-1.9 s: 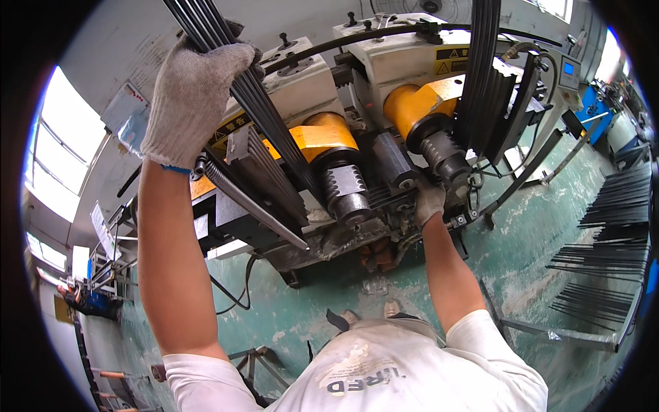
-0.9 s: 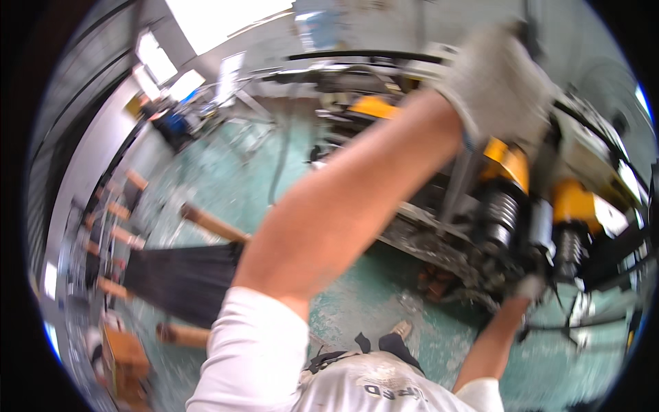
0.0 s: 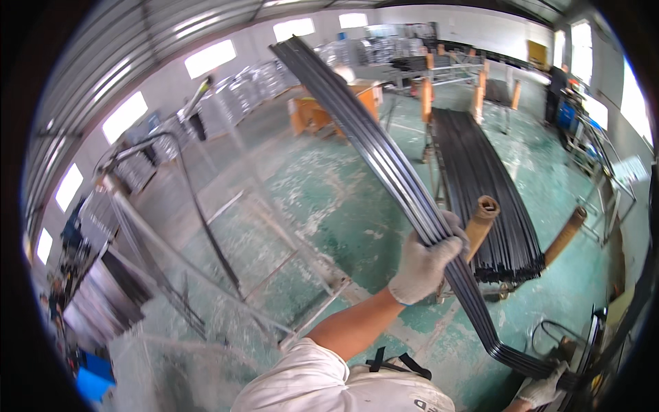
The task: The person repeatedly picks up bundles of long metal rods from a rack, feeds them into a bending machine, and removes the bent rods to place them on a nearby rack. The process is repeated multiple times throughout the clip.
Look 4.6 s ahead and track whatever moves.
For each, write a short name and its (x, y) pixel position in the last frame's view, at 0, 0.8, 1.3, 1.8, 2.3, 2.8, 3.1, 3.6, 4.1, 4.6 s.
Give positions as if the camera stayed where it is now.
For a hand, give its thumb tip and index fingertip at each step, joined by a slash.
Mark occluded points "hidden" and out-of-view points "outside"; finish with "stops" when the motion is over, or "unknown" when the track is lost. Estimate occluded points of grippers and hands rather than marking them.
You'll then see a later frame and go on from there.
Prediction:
bundle of black metal rods: (510, 356) (322, 172) (221, 153) (180, 198) hidden hidden hidden hidden hidden hidden
left hand: (458, 244)/(455, 223) (205, 189)/(200, 184) (179, 200)/(180, 198) (190, 228)/(197, 228) (373, 193)/(372, 190) (494, 204)/(492, 202) (490, 203)/(488, 202) stops
right hand: (563, 365)/(567, 362) (366, 100)/(383, 101) (171, 114)/(174, 98) (203, 202)/(199, 183) (464, 267)/(473, 262) (466, 251)/(494, 247) (471, 253)/(489, 250) (477, 255)/(481, 256) (480, 254)/(479, 256) (488, 244)/(492, 253)

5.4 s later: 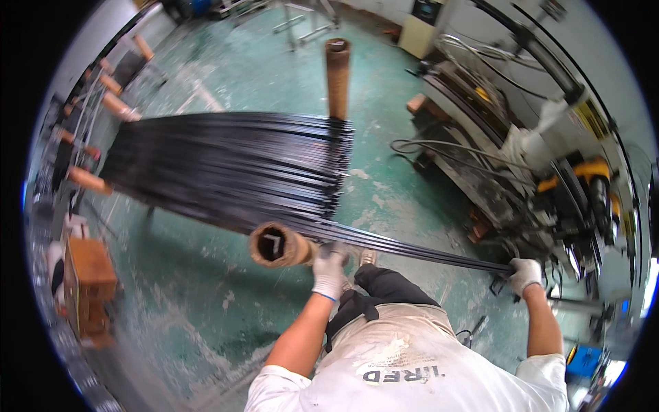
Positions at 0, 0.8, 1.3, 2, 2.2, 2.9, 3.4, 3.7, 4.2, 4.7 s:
bundle of black metal rods: (329, 232) (480, 241) (530, 215) (549, 201) (553, 198) (561, 218) (560, 220) (564, 223) (544, 211) (565, 163)
left hand: (339, 242)/(339, 243) (491, 153)/(492, 149) (523, 105)/(523, 106) (508, 90)/(510, 98) (502, 89)/(504, 95) (499, 89)/(503, 93) (523, 116)/(524, 120) (508, 104)/(510, 106) (526, 120)/(527, 123) (440, 44)/(446, 50)
right hand: (508, 274)/(512, 269) (540, 292)/(538, 287) (579, 273)/(576, 269) (593, 237)/(591, 237) (594, 233)/(592, 228) (581, 230)/(577, 227) (589, 229)/(585, 224) (588, 235)/(583, 232) (568, 246)/(562, 247) (526, 265)/(522, 265)

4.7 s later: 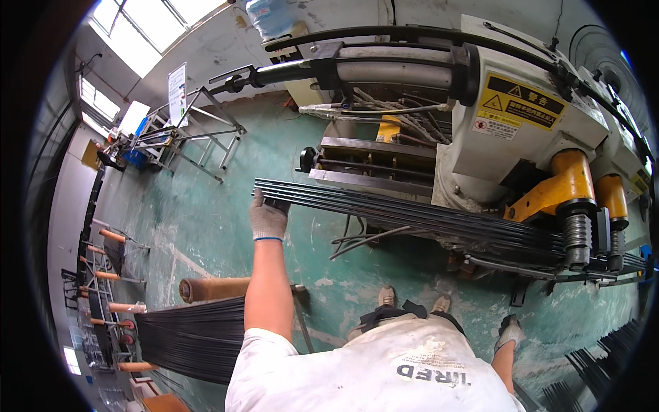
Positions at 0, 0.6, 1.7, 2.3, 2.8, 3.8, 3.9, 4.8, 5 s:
bundle of black metal rods: (494, 231) (496, 235) (503, 254) (542, 237) stops
left hand: (255, 188)/(267, 184) (248, 186)/(258, 177) (375, 245)/(384, 241) (387, 234)/(398, 242) (361, 213)/(387, 207) unknown
right hand: (514, 314)/(509, 316) (498, 328)/(493, 330) (510, 300)/(510, 302) (491, 349)/(490, 356) (516, 325)/(514, 327) (592, 243)/(588, 235) (592, 242)/(588, 234) (594, 236)/(590, 230) (594, 235)/(591, 228)

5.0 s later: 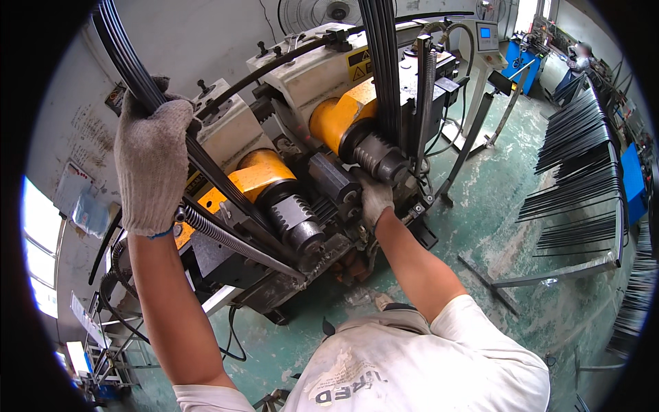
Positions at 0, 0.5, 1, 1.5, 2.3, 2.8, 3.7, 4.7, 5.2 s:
bundle of black metal rods: (329, 218) (331, 220) (335, 220) (331, 222) (333, 231) (374, 243) outside hidden hidden
left hand: (177, 98)/(171, 100) (180, 103)/(169, 98) (147, 141)/(149, 122) (144, 154)/(148, 132) (140, 156)/(135, 133) (144, 362)/(113, 335) unknown
right hand: (357, 171)/(355, 166) (356, 171)/(356, 166) (356, 190)/(352, 183) (354, 189)/(353, 184) (354, 207)/(354, 190) (398, 209)/(389, 201) outside unknown

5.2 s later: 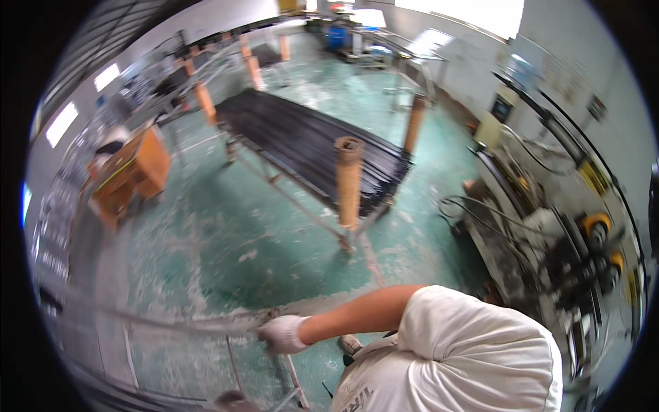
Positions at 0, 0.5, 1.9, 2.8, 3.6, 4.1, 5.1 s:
left hand: (225, 398)/(221, 390) (341, 279)/(344, 283) (472, 278)/(471, 275) (499, 273)/(502, 275) (502, 269)/(503, 269) (489, 293)/(487, 292) (488, 278)/(486, 278)
right hand: (277, 347)/(268, 335) (464, 308)/(465, 305) (590, 337)/(593, 336) (597, 314)/(597, 309) (603, 334)/(606, 332) (595, 327)/(596, 323) (602, 352)/(602, 352)

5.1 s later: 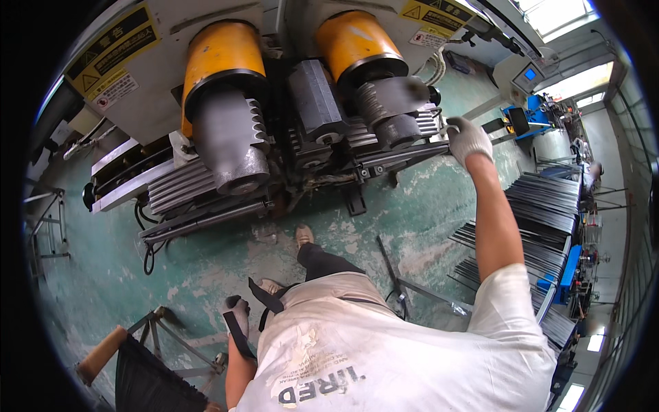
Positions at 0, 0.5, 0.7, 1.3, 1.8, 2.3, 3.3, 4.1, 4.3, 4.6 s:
left hand: (241, 301)/(240, 297) (242, 311)/(241, 306) (239, 325)/(239, 323) (235, 334)/(236, 332) (220, 326)/(218, 322) (205, 395)/(203, 393) outside stops
right hand: (445, 128)/(444, 119) (361, 155)/(379, 141) (347, 154)/(367, 134) (352, 154)/(348, 130) (305, 239)/(317, 235) (233, 292)/(227, 278) (152, 380)/(131, 370) (147, 373)/(143, 364) stops

